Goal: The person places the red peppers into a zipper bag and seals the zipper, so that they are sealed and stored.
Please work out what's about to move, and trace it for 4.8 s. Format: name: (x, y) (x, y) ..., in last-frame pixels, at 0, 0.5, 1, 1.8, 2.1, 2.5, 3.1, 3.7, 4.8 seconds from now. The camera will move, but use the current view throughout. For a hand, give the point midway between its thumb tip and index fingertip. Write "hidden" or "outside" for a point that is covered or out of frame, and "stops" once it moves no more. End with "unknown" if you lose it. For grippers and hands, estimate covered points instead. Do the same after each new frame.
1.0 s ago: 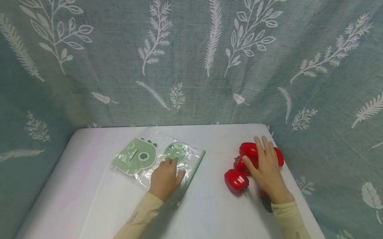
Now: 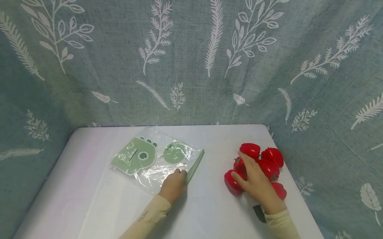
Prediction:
red bell pepper: (236, 182) (236, 182) (235, 181) (226, 170) (217, 166) (207, 161) (195, 162) (192, 167) (185, 166)
left hand: (179, 178) (177, 179) (172, 168) (171, 166) (172, 165) (173, 166) (176, 165) (179, 162) (177, 158)
right hand: (230, 167) (226, 175) (227, 181) (220, 169) (216, 165) (208, 160) (197, 159) (192, 163) (187, 166)

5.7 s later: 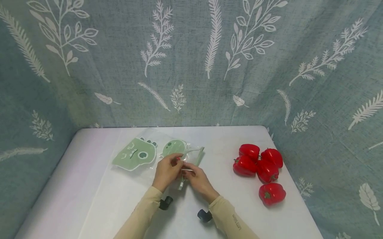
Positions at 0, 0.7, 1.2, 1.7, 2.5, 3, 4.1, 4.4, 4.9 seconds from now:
red bell pepper: (272, 193) (272, 193) (272, 193) (272, 193) (272, 193) (271, 194) (266, 191) (259, 185) (247, 177)
right hand: (178, 168) (188, 167) (211, 167) (236, 169) (263, 183) (261, 188) (260, 187) (255, 181) (246, 173)

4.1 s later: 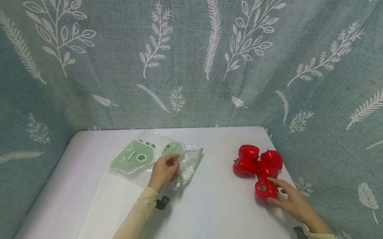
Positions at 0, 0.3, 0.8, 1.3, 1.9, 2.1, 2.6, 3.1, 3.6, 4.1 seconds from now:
red bell pepper: (266, 191) (259, 186) (248, 177) (234, 172) (217, 168) (213, 167) (204, 165) (193, 166) (189, 167) (185, 170)
right hand: (260, 188) (255, 181) (246, 174) (234, 167) (217, 164) (214, 162) (205, 159) (195, 160) (191, 161) (186, 165)

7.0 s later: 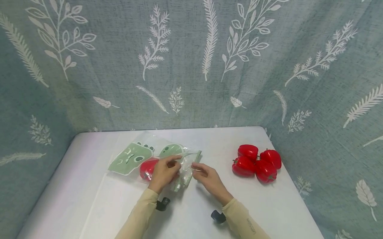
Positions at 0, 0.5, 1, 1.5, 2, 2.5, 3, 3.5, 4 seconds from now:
red bell pepper: (244, 167) (244, 167) (244, 167) (244, 167) (244, 167) (242, 166) (240, 169) (238, 170) (230, 170)
right hand: (188, 168) (200, 167) (215, 162) (234, 159) (233, 164) (235, 166) (233, 168) (232, 169) (224, 168)

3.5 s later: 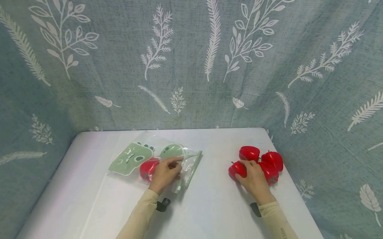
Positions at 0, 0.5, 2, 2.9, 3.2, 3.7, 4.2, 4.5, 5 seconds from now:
red bell pepper: (239, 171) (231, 172) (201, 177) (191, 176) (188, 174) (183, 173) (173, 174) (170, 174) hidden
right hand: (233, 170) (225, 170) (199, 171) (191, 170) (190, 172) (186, 171) (179, 172) stops

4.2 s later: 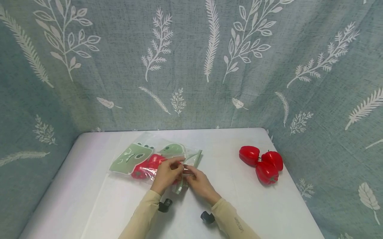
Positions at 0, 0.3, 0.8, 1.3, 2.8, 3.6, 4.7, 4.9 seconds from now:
red bell pepper: (250, 155) (250, 155) (250, 155) (250, 155) (250, 155) (248, 155) (243, 159) (240, 160)
right hand: (180, 171) (178, 172) (180, 172) (187, 168) (237, 141) (239, 151) (235, 155) (232, 157)

